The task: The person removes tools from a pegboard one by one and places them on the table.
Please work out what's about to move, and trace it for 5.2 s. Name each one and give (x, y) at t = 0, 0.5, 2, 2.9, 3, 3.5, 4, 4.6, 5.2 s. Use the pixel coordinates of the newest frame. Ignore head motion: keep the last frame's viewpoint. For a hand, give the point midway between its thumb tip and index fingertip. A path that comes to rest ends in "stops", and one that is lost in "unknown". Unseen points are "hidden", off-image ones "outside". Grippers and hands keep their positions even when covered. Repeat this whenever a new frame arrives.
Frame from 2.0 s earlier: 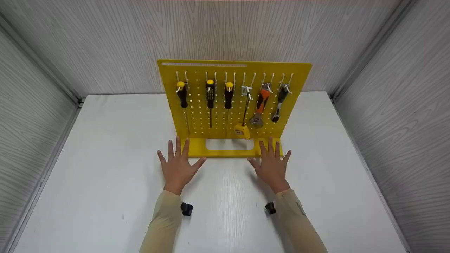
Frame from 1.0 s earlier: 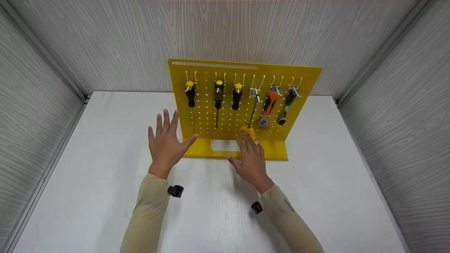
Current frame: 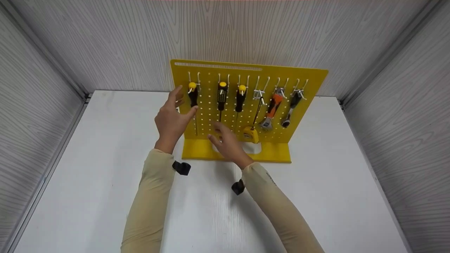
long screwdriver with black and yellow handle: (194, 105) (194, 105) (199, 113) (198, 118) (197, 119) (198, 121) (199, 126) (199, 134) (196, 142)
left hand: (187, 93) (191, 88) (192, 90) (190, 94) (189, 94) (189, 96) (190, 101) (188, 113) (180, 123)
right hand: (207, 125) (204, 121) (202, 127) (202, 135) (201, 136) (201, 139) (207, 147) (211, 154) (213, 160)

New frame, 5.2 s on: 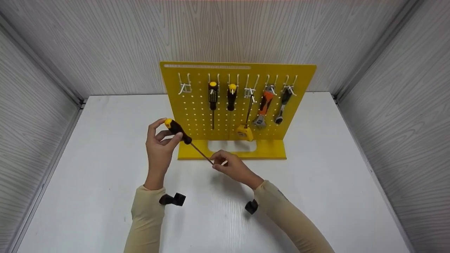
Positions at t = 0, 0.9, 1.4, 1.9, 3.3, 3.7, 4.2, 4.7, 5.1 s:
long screwdriver with black and yellow handle: (190, 142) (192, 163) (195, 167) (197, 170) (198, 177) stops
left hand: (173, 124) (167, 152) (169, 162) (170, 165) (172, 174) (173, 175) (172, 175) (171, 171) (170, 152)
right hand: (208, 160) (216, 168) (221, 167) (223, 168) (224, 173) (225, 173) (226, 173) (229, 160) (235, 148)

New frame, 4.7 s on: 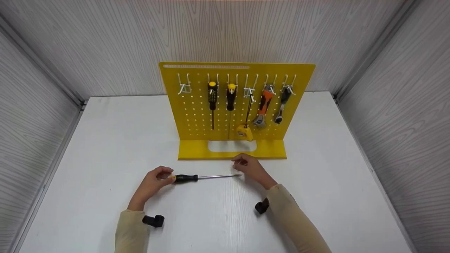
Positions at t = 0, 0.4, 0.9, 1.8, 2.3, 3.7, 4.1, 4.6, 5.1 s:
screwdriver with yellow-dotted black handle: (212, 106) (212, 106) (212, 106) (212, 106) (212, 106) (214, 110) (214, 112) stops
left hand: (171, 171) (170, 152) (172, 134) (199, 102) (207, 95) (210, 93) (210, 94) stops
right hand: (229, 160) (235, 148) (237, 137) (226, 127) (217, 123) (213, 127) (212, 131) (212, 132) (214, 134)

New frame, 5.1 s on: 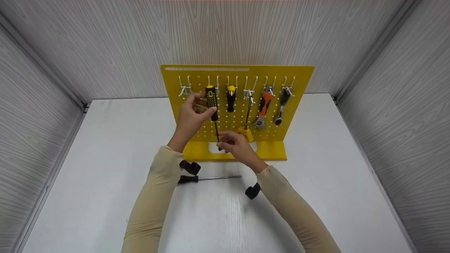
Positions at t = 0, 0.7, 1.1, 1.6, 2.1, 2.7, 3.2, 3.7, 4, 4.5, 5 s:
screwdriver with yellow-dotted black handle: (214, 117) (214, 123) (209, 133) (204, 149) (199, 164) (199, 178) (199, 187) (198, 192) stops
left hand: (209, 99) (207, 108) (198, 123) (190, 141) (183, 158) (182, 173) (180, 183) (179, 190) stops
right hand: (214, 136) (218, 141) (220, 148) (220, 159) (219, 168) (220, 178) (220, 185) stops

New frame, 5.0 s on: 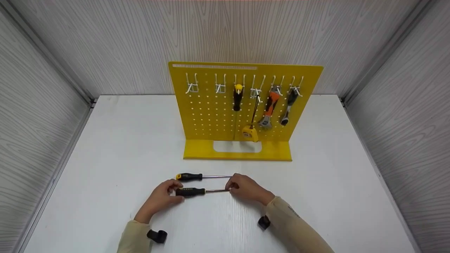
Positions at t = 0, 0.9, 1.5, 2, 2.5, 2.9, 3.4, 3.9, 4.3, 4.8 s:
left hand: (180, 189) (174, 166) (185, 144) (191, 123) (208, 113) (221, 105) (234, 99) stops
right hand: (226, 186) (232, 170) (238, 156) (241, 143) (238, 131) (237, 128) (234, 126) (231, 128) (229, 132) (229, 138)

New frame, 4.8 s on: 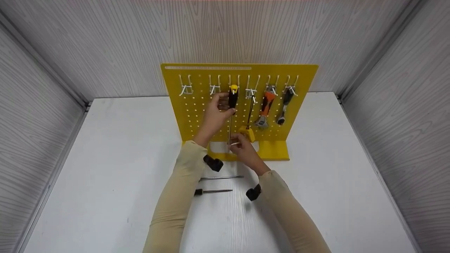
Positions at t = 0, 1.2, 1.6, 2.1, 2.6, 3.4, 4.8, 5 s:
screwdriver with thick black and yellow handle: (232, 113) (233, 117) (234, 120) (235, 125) (234, 129) (225, 148) (205, 187) (204, 191)
left hand: (230, 99) (231, 103) (231, 105) (229, 107) (227, 112) (209, 134) (182, 182) (182, 188)
right hand: (226, 139) (227, 145) (229, 147) (233, 149) (236, 153) (239, 161) (233, 188) (234, 190)

